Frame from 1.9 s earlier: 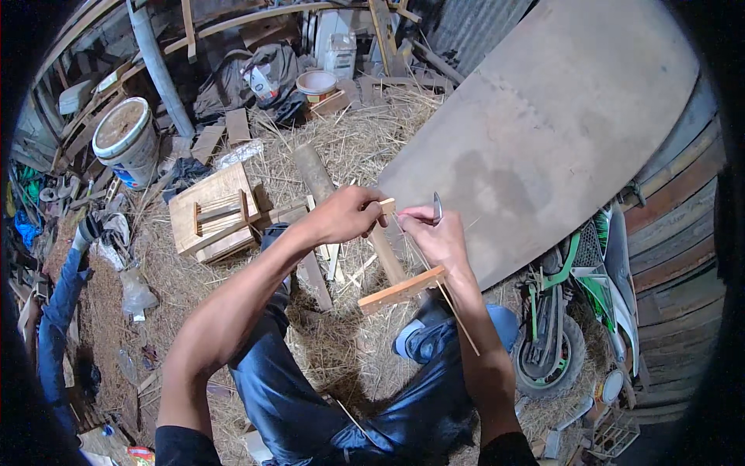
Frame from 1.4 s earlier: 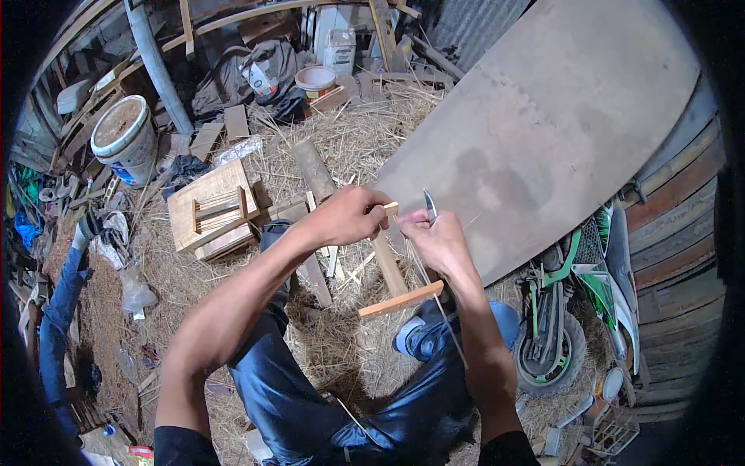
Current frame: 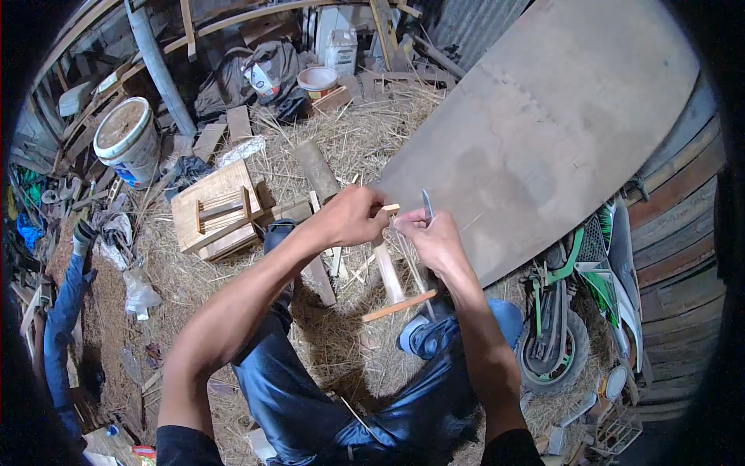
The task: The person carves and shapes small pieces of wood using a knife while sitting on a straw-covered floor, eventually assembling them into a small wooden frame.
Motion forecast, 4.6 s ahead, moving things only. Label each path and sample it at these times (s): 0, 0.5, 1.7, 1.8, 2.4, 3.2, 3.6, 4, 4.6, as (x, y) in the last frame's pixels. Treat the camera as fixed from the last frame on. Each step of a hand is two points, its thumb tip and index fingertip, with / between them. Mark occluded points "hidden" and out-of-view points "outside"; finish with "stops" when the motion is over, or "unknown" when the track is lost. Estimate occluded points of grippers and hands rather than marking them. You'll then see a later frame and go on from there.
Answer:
small H-shaped wooden frame: (388, 270) (389, 277) (403, 233) (399, 222) (373, 199) (389, 171) (391, 171) (385, 172) (385, 216)
knife with a dark handle: (427, 211) (427, 217) (439, 193) (463, 187) (456, 205) (477, 210) (462, 197) (458, 203) (453, 211)
thin bamboo skewer: (419, 280) (411, 270) (418, 229) (417, 204) (393, 175) (399, 166) (400, 162) (397, 164) (399, 198)
left hand: (383, 217)/(388, 209) (390, 224)/(390, 219) (399, 190)/(397, 178) (389, 177)/(388, 163) (347, 147)/(347, 138) (347, 154)/(342, 141) (347, 152)/(341, 145) (341, 152)/(335, 148) (374, 200)/(369, 191)
right hand: (399, 221)/(403, 225) (401, 222)/(402, 225) (420, 192)/(422, 188) (445, 179)/(445, 175) (429, 209)/(429, 198) (433, 201)/(442, 176) (443, 190)/(448, 171) (451, 188)/(443, 178) (439, 207)/(422, 192)

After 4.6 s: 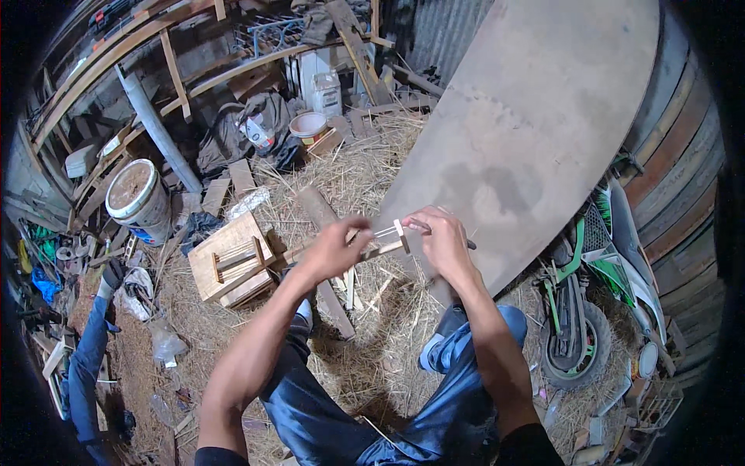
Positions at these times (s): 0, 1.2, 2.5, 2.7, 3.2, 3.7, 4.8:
small H-shaped wooden frame: (380, 248) (356, 201) (370, 222) (368, 219) (366, 241) (380, 233) (369, 249)
knife with a dark handle: (440, 233) (454, 174) (442, 209) (419, 216) (398, 230) (409, 236) (404, 235)
thin bamboo skewer: (390, 230) (365, 202) (387, 194) (386, 195) (393, 201) (405, 211) (399, 213)
left hand: (367, 235)/(363, 228) (360, 213)/(361, 209) (368, 222)/(373, 227) (367, 220)/(371, 227) (368, 225)/(374, 230) (381, 236)/(384, 243) (375, 235)/(376, 244)
right hand: (427, 231)/(409, 221) (443, 212)/(433, 198) (449, 201)/(448, 188) (425, 213)/(424, 202) (395, 235)/(391, 217) (401, 242)/(390, 226) (407, 243)/(396, 226)

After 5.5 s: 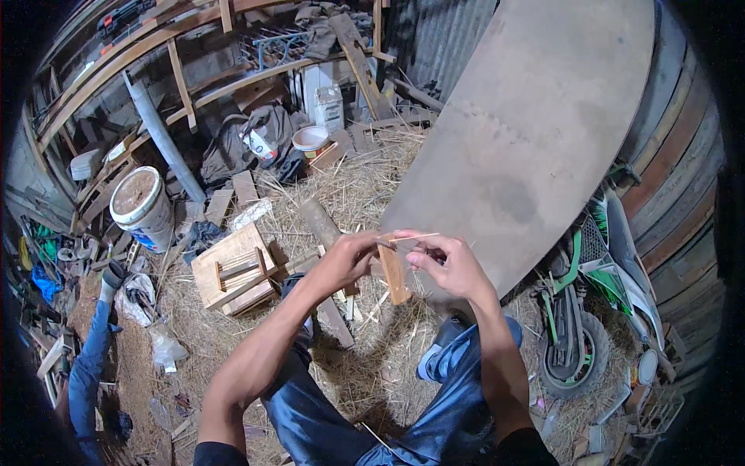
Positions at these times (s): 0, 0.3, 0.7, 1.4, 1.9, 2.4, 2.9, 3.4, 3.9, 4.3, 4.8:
small H-shaped wooden frame: (384, 270) (375, 285) (374, 286) (388, 251) (386, 259) (390, 253) (391, 236) (371, 257) (371, 247) (367, 239) (378, 251)
knife with a dark handle: (407, 248) (400, 256) (403, 254) (448, 237) (440, 233) (449, 233) (426, 243) (402, 266) (401, 263) (403, 262) (393, 263)
thin bamboo skewer: (405, 239) (412, 238) (412, 235) (407, 243) (403, 248) (408, 244) (390, 248) (373, 251) (373, 242) (369, 237) (382, 250)
left hand: (373, 258)/(390, 240) (376, 264)/(388, 260) (379, 264)/(387, 262) (386, 260)/(386, 263) (388, 261)/(387, 269) (387, 257)/(387, 262) (379, 245)/(384, 250) (363, 240)/(369, 225) (365, 238)/(370, 234) (372, 246)/(372, 254) (370, 252)/(369, 246)
right hand: (410, 257)/(401, 239) (406, 265)/(393, 249) (403, 263)/(393, 248) (426, 229)/(421, 232) (422, 232)/(422, 237) (427, 230)/(424, 236) (423, 230)/(422, 232) (387, 267)/(387, 264) (383, 271)/(383, 266) (385, 264)/(385, 260) (383, 272)/(391, 269)

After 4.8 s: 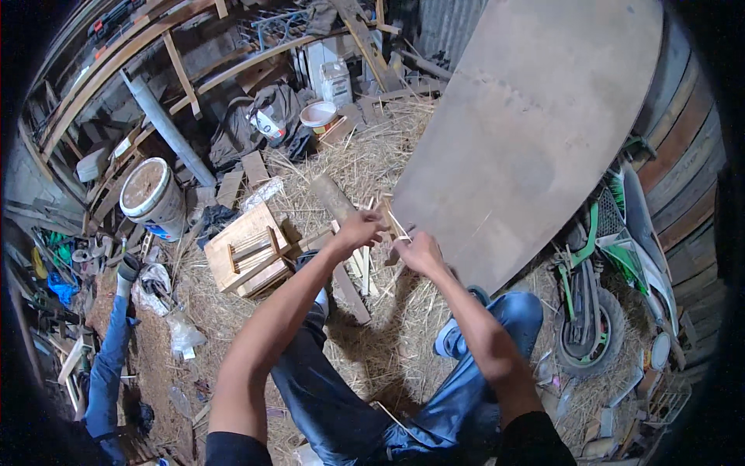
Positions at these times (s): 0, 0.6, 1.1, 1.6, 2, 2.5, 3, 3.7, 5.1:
small H-shaped wooden frame: (393, 224) (400, 242) stops
knife with a dark handle: (409, 235) (427, 256) (396, 288) (399, 272) (368, 227) (285, 237) (252, 236) (216, 245) (236, 232)
thin bamboo skewer: (397, 223) (405, 245) (405, 245) hidden hidden hidden hidden hidden hidden
flat greenish bamboo strip: hidden hidden (372, 292) (358, 249) (326, 250) (291, 257) (264, 256) (222, 261) (241, 254)
flat dark brown wooden plank: (350, 295) (350, 295) (350, 295) (350, 295) (350, 295) (350, 295) (355, 287) (284, 262) (221, 203)
left hand: (385, 224)/(384, 219) (377, 277)/(369, 270) (368, 291)/(361, 286) (348, 254)/(341, 254) (312, 213)/(305, 215) (270, 221)/(275, 224) (251, 233)/(257, 236) (208, 243)/(212, 242) (228, 233)/(235, 232)
right hand: (399, 245)/(407, 241) (424, 262)/(427, 258) (400, 294)/(398, 293) (391, 270)/(391, 272) (374, 241)/(371, 240) (290, 243)/(292, 243) (360, 304)/(369, 288) (304, 262)/(294, 255) (229, 232)/(232, 223)

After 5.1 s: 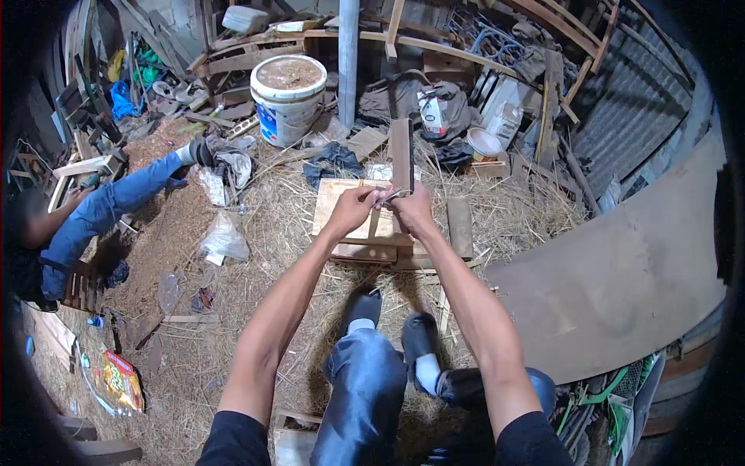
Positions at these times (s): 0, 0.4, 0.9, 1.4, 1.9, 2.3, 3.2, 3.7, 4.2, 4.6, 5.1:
knife with a dark handle: (384, 197) (364, 196) (365, 192) (359, 196) (365, 195) (363, 191) (366, 194) (370, 199) (376, 204) stops
flat dark brown wooden plank: (402, 163) (401, 162) (397, 165) (400, 170) (398, 169) (399, 173) (395, 180) (394, 183) (398, 186) stops
left hand: (376, 192)/(380, 195) (364, 195)/(362, 185) (372, 195)/(371, 188) (359, 198)/(367, 198) (365, 204)/(365, 191) (362, 202)/(364, 192) (365, 203)/(369, 201) (366, 207)/(367, 202) (370, 212)/(373, 206) (371, 212)/(373, 207) (368, 218)/(372, 208)
right hand: (384, 194)/(390, 186) (385, 194)/(394, 184) (376, 196)/(383, 186) (378, 198)/(386, 189) (376, 196)/(384, 188) (375, 200)/(385, 193) (378, 207)/(382, 203) (379, 209)/(381, 204) (385, 212)/(386, 206) stops

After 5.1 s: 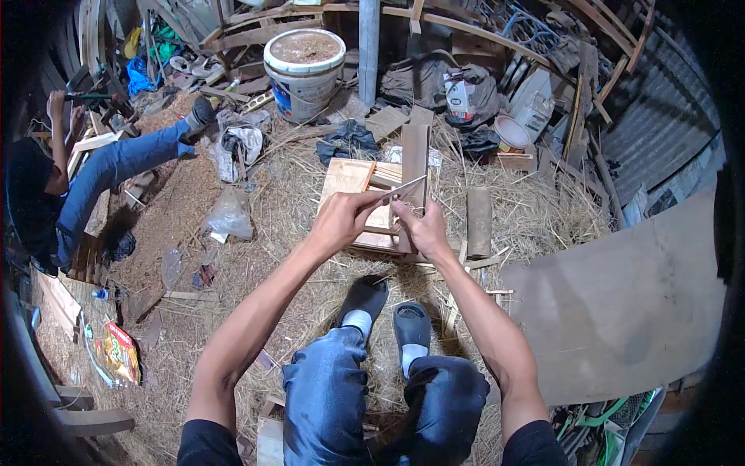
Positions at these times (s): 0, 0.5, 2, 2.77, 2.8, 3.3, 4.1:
knife with a dark handle: (388, 195) (384, 196) (382, 188) (373, 204) (374, 203) (381, 198) (375, 201)
flat greenish bamboo strip: (392, 219) (391, 217) (393, 207) (395, 207) (397, 207) (402, 203) (398, 199)
flat dark brown wooden plank: (414, 175) (411, 173) (423, 182) (512, 71) (557, 48) (443, 186) (534, 99)
left hand: (374, 205)/(380, 194) (376, 202)/(382, 191) (378, 198)/(389, 193) (382, 209)/(370, 201) (378, 209)/(366, 202) (381, 207)/(367, 203) (371, 210)/(360, 205)
right hand: (395, 204)/(396, 198) (395, 203)/(396, 197) (438, 217)/(448, 189) (507, 152)/(517, 142) (543, 118)/(545, 113) (440, 221)/(442, 226) (500, 152)/(498, 150)

